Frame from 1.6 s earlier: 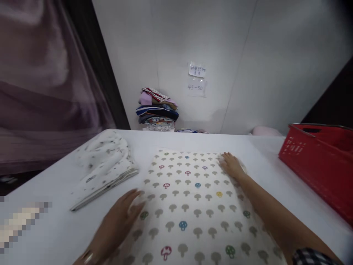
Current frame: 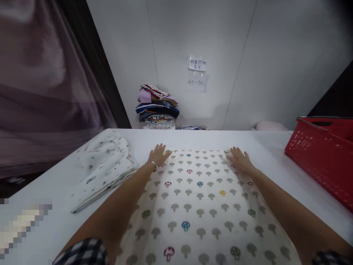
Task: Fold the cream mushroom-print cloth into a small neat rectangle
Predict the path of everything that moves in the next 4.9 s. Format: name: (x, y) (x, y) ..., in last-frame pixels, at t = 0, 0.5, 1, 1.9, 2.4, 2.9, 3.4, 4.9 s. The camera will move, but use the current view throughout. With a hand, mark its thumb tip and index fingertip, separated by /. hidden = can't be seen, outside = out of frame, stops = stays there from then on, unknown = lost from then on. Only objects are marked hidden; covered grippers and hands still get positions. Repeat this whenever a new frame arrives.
cream mushroom-print cloth: (197, 200) (197, 200) (197, 200) (198, 214) (200, 210) (202, 205) (200, 206) (197, 201)
left hand: (170, 153)/(165, 147) (159, 192)/(157, 179) (146, 230)/(149, 209) outside/(122, 263) outside outside outside (165, 189)/(159, 177)
right hand: (228, 157)/(229, 150) (242, 179)/(244, 170) (273, 209)/(266, 195) outside outside outside outside outside

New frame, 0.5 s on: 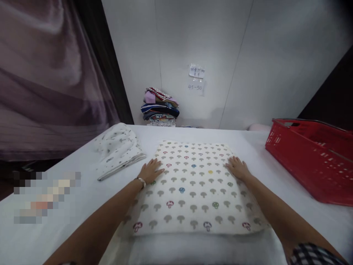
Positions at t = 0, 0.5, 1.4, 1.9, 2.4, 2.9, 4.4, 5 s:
left hand: (162, 170)/(161, 163) (153, 193)/(154, 181) (131, 227)/(138, 209) (121, 231)/(126, 217) (122, 231)/(125, 214) (116, 238)/(124, 220) (167, 168)/(162, 161) (165, 168)/(160, 161)
right hand: (228, 165)/(230, 159) (245, 181)/(243, 175) (272, 224)/(261, 217) (273, 233)/(262, 220) (274, 233)/(263, 220) (276, 232)/(264, 221) (188, 244)/(178, 218) (181, 157)/(184, 151)

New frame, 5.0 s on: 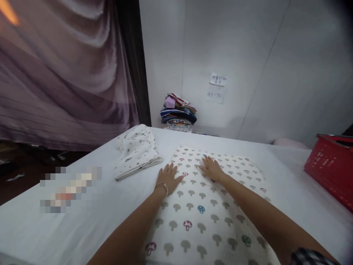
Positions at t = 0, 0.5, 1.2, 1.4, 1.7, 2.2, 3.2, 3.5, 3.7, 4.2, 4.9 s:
right hand: (200, 165)/(202, 159) (200, 158)/(203, 154) (182, 155)/(185, 150) (179, 153)/(183, 148) (174, 153)/(178, 148) (214, 160)/(218, 156) (239, 162)/(244, 158) (243, 165)/(248, 161) (246, 169)/(250, 166) (268, 223)/(267, 208) outside/(323, 259)

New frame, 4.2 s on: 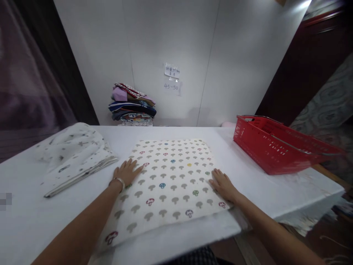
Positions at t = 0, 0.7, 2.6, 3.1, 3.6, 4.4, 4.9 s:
left hand: (139, 168)/(138, 161) (115, 228)/(119, 207) (103, 242)/(123, 219) unknown
right hand: (210, 181)/(211, 172) (241, 195)/(236, 187) (241, 201)/(233, 197) (238, 194)/(230, 190) (241, 205)/(231, 197) (245, 204)/(237, 202) (238, 205)/(228, 199)

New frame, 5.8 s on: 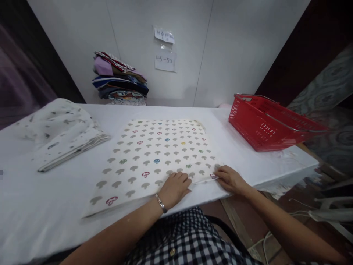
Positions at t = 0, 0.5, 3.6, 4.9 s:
cream mushroom-print cloth: (163, 152) (161, 152) (164, 160) (161, 152)
right hand: (218, 178)/(213, 175) (203, 180)/(199, 163) (197, 123)/(198, 124) (226, 162)/(229, 166)

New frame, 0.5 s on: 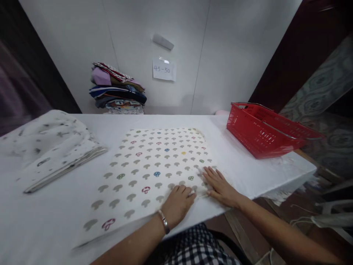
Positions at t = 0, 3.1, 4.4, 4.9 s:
right hand: (206, 193)/(202, 174) (197, 131)/(198, 132) (229, 171)/(231, 175) (228, 180)/(230, 181)

